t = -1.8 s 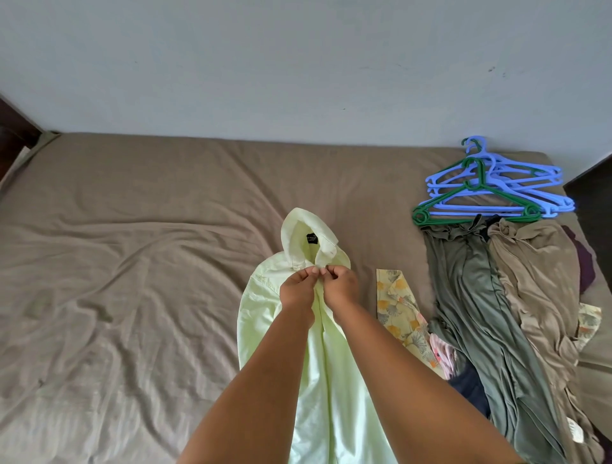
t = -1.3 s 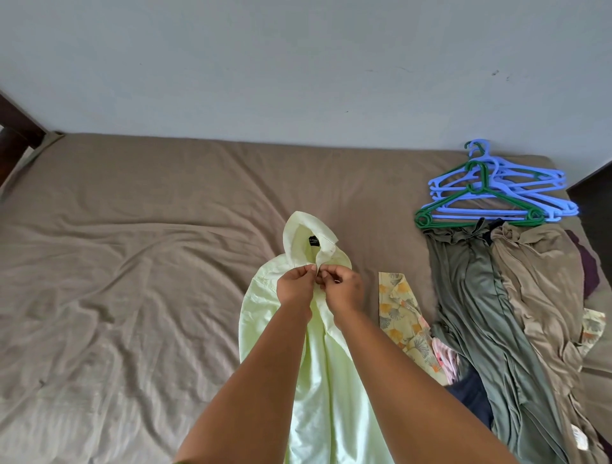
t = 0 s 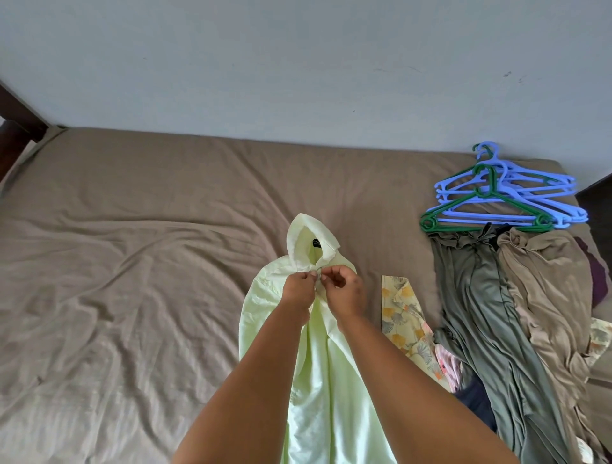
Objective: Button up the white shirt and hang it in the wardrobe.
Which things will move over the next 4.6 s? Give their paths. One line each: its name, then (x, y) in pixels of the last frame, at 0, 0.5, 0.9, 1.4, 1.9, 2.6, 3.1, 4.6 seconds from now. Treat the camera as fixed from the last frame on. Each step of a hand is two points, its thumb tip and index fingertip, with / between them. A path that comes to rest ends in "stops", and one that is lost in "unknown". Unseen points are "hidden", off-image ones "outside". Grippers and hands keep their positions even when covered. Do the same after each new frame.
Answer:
pale greenish-white button-up shirt: (323, 362) (323, 362) (319, 359) (317, 358) (318, 360) (327, 383) (331, 383) (328, 377)
left hand: (312, 273)/(322, 278) (308, 272)/(310, 273) (301, 268)/(305, 272) (290, 325)/(288, 306) (310, 328)/(304, 323) (315, 320)/(321, 317) (322, 320)/(322, 321) (324, 310)/(327, 312)
right hand: (322, 277)/(321, 273) (317, 273)/(319, 279) (322, 273)/(316, 274) (330, 322)/(335, 301) (327, 317)/(332, 326) (332, 321)/(336, 329) (328, 317)/(329, 323) (327, 310)/(323, 314)

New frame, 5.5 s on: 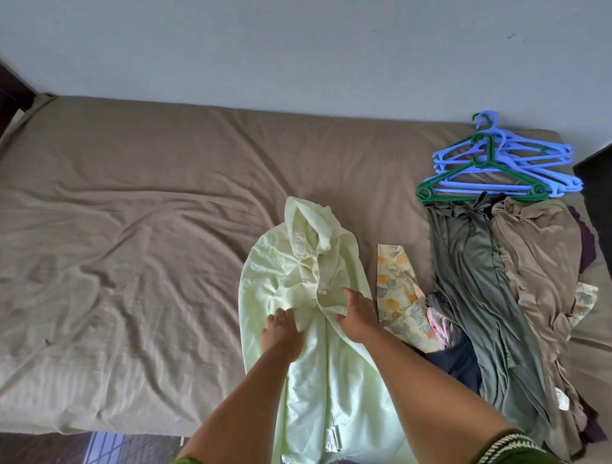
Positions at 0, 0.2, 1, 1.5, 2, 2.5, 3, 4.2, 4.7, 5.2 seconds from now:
pale greenish-white button-up shirt: (318, 330) (317, 331) (311, 359) (327, 389) (326, 397) (328, 405) (333, 410) (324, 399) (321, 400) (317, 395)
left hand: (302, 328)/(292, 308) (302, 326)/(294, 319) (304, 419)/(311, 390) (302, 436)/(299, 424) outside/(318, 439) outside/(329, 444) (334, 461)/(339, 446) (354, 425)/(349, 422) (352, 424)/(351, 431) (346, 416)/(346, 430)
right hand: (336, 311)/(345, 287) (330, 321)/(331, 299) (370, 396)/(371, 381) (402, 424)/(395, 413) (378, 442)/(396, 449) (382, 461)/(375, 440) (381, 443)/(384, 437) (357, 431)/(363, 425) (362, 438)/(350, 430) (349, 437)/(355, 433)

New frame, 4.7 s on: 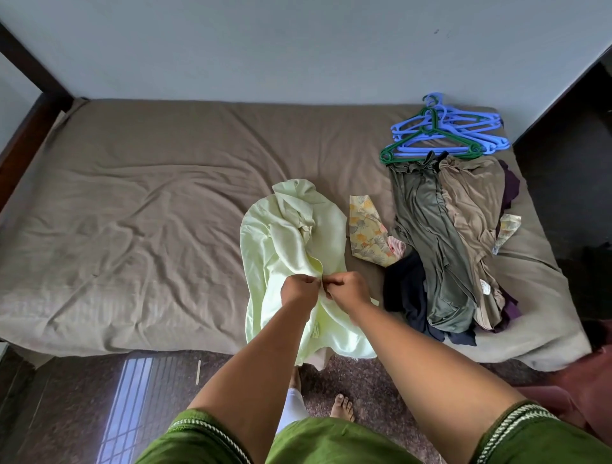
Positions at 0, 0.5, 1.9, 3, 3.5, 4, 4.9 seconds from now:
pale greenish-white button-up shirt: (298, 263) (295, 260) (300, 278) (295, 286) (295, 282) (295, 279) (296, 284)
left hand: (319, 278)/(319, 283) (315, 273)/(315, 278) (330, 334)/(327, 336) (316, 311)/(315, 316) (313, 304)/(312, 310) (316, 302)/(319, 312) (334, 347)/(316, 307)
right hand: (326, 286)/(318, 280) (318, 285)/(321, 280) (329, 324)/(333, 322) (319, 297)/(320, 305) (323, 305)/(319, 304) (316, 312)/(323, 306) (335, 340)/(325, 327)

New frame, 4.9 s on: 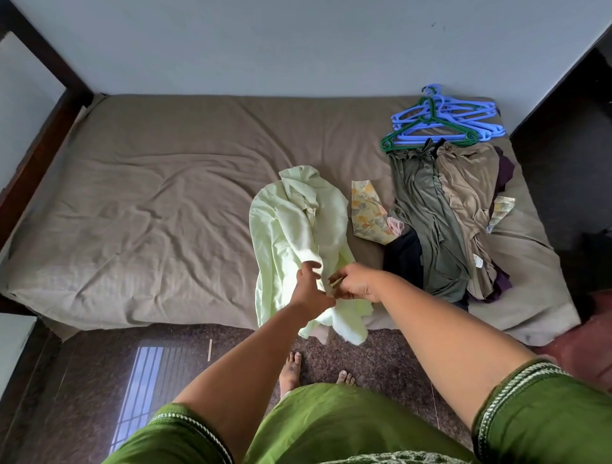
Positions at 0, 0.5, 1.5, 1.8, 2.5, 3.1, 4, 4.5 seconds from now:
pale greenish-white button-up shirt: (301, 249) (303, 256) (301, 271) (305, 256) (310, 242) (308, 237) (291, 195) (287, 201)
left hand: (335, 302)/(320, 269) (323, 300)/(321, 305) (295, 322)/(286, 313) (340, 296)/(329, 275) (355, 253)/(350, 252) (324, 161)/(325, 160) (318, 93)/(308, 93) (294, 100)/(296, 98)
right hand: (336, 297)/(328, 287) (325, 326)/(326, 307) (315, 334)/(305, 321) (351, 292)/(345, 289) (371, 248)/(378, 247) (355, 166)/(346, 150) (318, 107)/(316, 93) (309, 120)/(306, 116)

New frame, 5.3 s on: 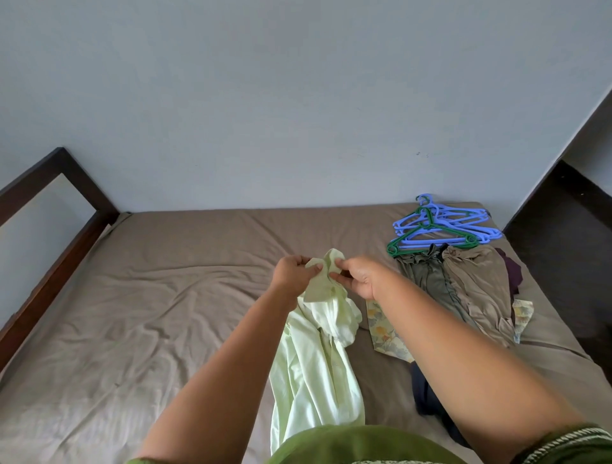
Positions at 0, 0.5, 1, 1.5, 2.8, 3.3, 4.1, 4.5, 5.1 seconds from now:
pale greenish-white button-up shirt: (316, 354) (317, 355) (317, 357) (316, 360) (318, 355) (321, 356) (352, 401) (363, 406) (342, 392)
left hand: (323, 266)/(318, 266) (323, 268)/(322, 273) (321, 270)/(321, 275) (318, 269)/(318, 278) (337, 295)/(330, 261) (395, 354)/(386, 326) (426, 393)/(397, 380) (417, 358)/(396, 348) (326, 443)/(304, 429)
right hand: (331, 262)/(328, 265) (329, 266)/(330, 263) (328, 269)/(330, 262) (327, 270)/(332, 253) (359, 275)/(353, 265) (375, 327)/(384, 318) (462, 377)/(445, 404) (439, 424)/(422, 397) (373, 450)/(372, 402)

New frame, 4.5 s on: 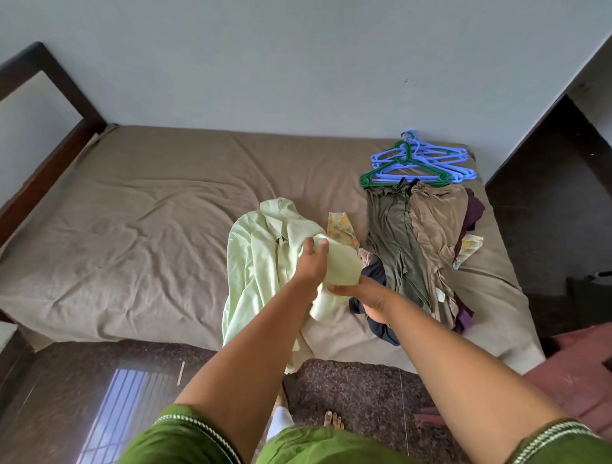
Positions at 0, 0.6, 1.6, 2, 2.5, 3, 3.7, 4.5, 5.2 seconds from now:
pale greenish-white button-up shirt: (273, 273) (273, 277) (257, 266) (238, 247) (250, 244) (262, 227) (250, 231) (241, 247) (243, 236)
left hand: (324, 240)/(314, 237) (250, 309)/(237, 300) (206, 267)/(209, 271) (216, 177)/(219, 178) (241, 163)/(244, 155) (236, 131)/(233, 138) (213, 143)/(220, 142) (214, 172)/(210, 181) (224, 141)/(218, 145)
right hand: (327, 288)/(327, 275) (288, 318)/(300, 289) (271, 272)/(272, 275) (207, 213)/(210, 207) (242, 164)/(244, 153) (260, 142)/(258, 141) (225, 166)/(229, 146) (227, 186)/(229, 178) (230, 155)/(236, 129)

